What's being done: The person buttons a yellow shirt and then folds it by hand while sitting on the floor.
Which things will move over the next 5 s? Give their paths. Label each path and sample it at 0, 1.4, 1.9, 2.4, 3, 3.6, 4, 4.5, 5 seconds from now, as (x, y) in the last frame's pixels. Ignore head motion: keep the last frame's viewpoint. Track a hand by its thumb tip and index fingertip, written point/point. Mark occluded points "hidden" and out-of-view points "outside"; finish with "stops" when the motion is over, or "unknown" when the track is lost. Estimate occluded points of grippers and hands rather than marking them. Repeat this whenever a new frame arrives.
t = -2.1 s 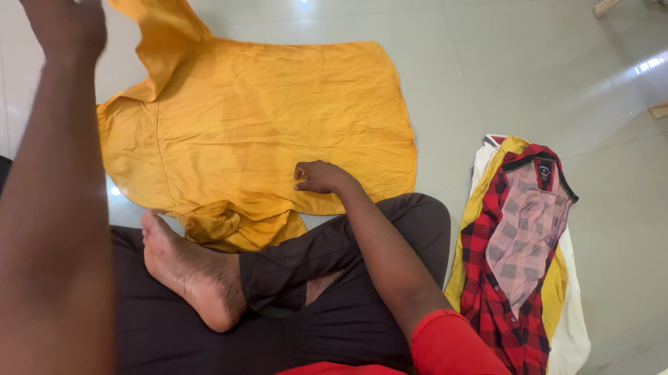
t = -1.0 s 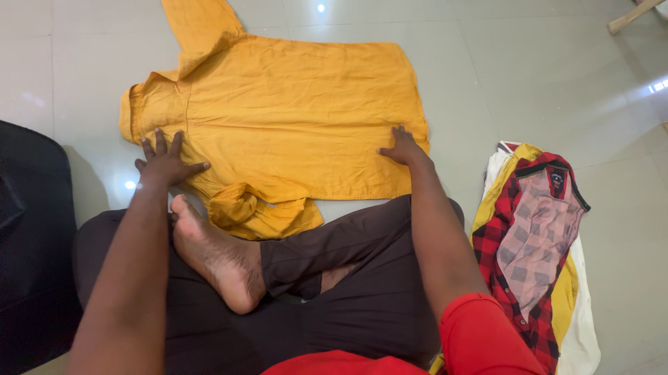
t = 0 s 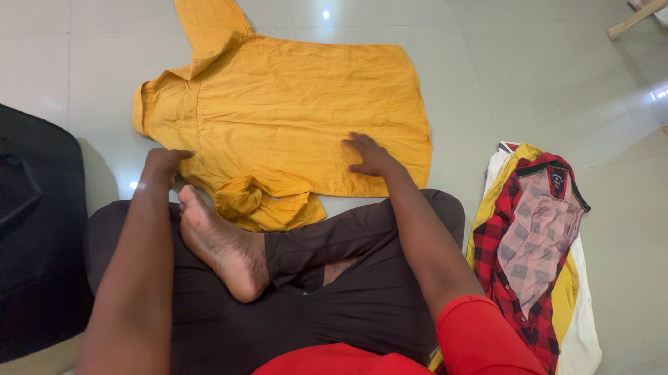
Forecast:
yellow long-sleeved shirt: (287, 117) (283, 112) (283, 117) (281, 118) (281, 118) (279, 119) (285, 121) (284, 131) (276, 122)
left hand: (190, 151)/(179, 157) (176, 175)/(159, 174) (197, 176)/(185, 142) (131, 112)/(157, 114) (101, 121)/(115, 126) (209, 172)/(190, 140) (215, 121)/(206, 106) (208, 70)/(185, 75) (196, 63)/(191, 47)
right hand: (351, 172)/(347, 142) (422, 160)/(438, 153) (378, 170)/(393, 133) (407, 114)/(410, 108) (380, 118)/(403, 96) (351, 146)/(364, 118) (347, 149)/(357, 122) stops

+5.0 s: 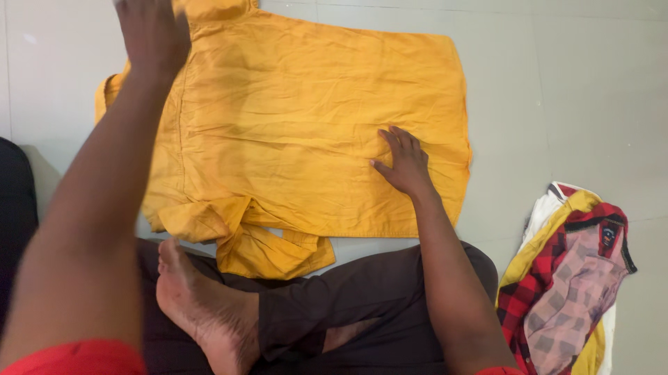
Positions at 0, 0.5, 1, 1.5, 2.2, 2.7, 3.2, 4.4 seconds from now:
yellow long-sleeved shirt: (287, 127) (280, 106) (278, 100) (295, 99) (284, 102) (288, 107) (288, 87) (293, 105)
left hand: (182, 41)/(175, 17) (191, 98)/(168, 71) (187, 96)/(162, 69) (148, 136)/(95, 131) (171, 155)/(164, 163) (158, 174)/(132, 145) (178, 178)/(176, 170) (180, 194)/(194, 190)
right hand: (371, 164)/(382, 131) (379, 115)/(392, 91) (437, 116)/(454, 100) (377, 180)/(383, 159) (358, 188)/(362, 177) (354, 193)/(351, 175) (412, 172)/(411, 168) (436, 183)/(430, 179)

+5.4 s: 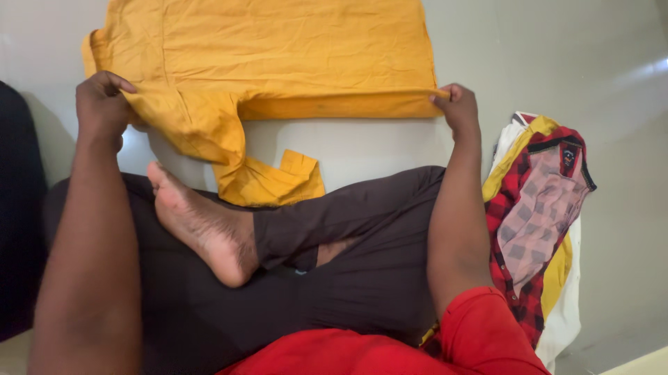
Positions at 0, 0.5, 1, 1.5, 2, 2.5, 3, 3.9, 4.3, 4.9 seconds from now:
yellow long-sleeved shirt: (266, 50) (267, 61) (265, 59) (263, 54) (269, 54) (265, 53) (269, 59) stops
left hand: (127, 104)/(131, 91) (137, 88)/(135, 81) (147, 89)/(144, 80) (146, 87)/(144, 93) (150, 85)/(147, 98) (157, 95)/(145, 111) (155, 103)/(142, 109) (130, 87)/(139, 101) (99, 80)/(129, 101) (144, 101)/(131, 97)
right hand: (431, 100)/(436, 97) (427, 70)/(436, 63) (266, 204)/(253, 186) (381, 67)/(382, 56) (444, 92)/(444, 90) (419, 100)/(434, 94) (429, 102)/(435, 100) (428, 89)/(437, 79) (428, 88)/(438, 78) (436, 82)/(442, 81)

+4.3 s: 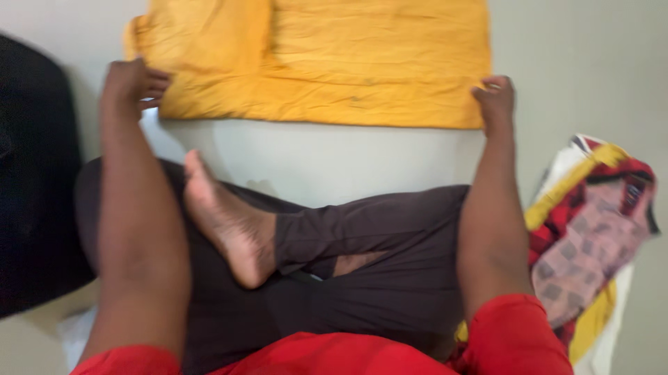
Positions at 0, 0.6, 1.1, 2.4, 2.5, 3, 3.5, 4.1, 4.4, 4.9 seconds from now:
yellow long-sleeved shirt: (311, 54) (310, 52) (312, 46) (315, 35) (310, 43) stops
left hand: (142, 56)/(169, 79) (182, 79)/(171, 74) (227, 72)/(214, 66) (227, 87)/(216, 66) (214, 90)/(202, 80) (208, 106)/(192, 94) (231, 144)/(232, 129) (208, 106)/(204, 102) (220, 112)/(207, 86) (213, 80)/(201, 67)
right hand: (473, 91)/(486, 81) (483, 85)/(490, 85) (456, 69)/(465, 61) (453, 117)/(467, 100) (434, 122)/(439, 116) (292, 208)/(317, 216) (298, 233)/(314, 235) (291, 208)/(295, 203) (355, 139)/(359, 135) (353, 118)/(366, 116)

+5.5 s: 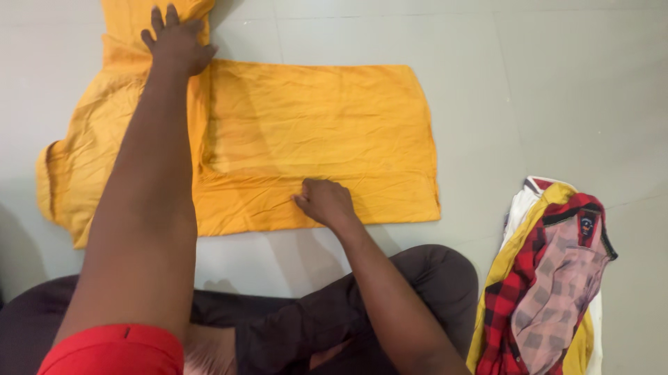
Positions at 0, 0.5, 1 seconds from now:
yellow long-sleeved shirt: (242, 146) (245, 156) (246, 173)
left hand: (212, 51)/(197, 23) (264, 139)/(276, 103) (118, 230)/(101, 212)
right hand: (293, 198)/(309, 199) (328, 150)/(319, 147) (347, 156)/(355, 145)

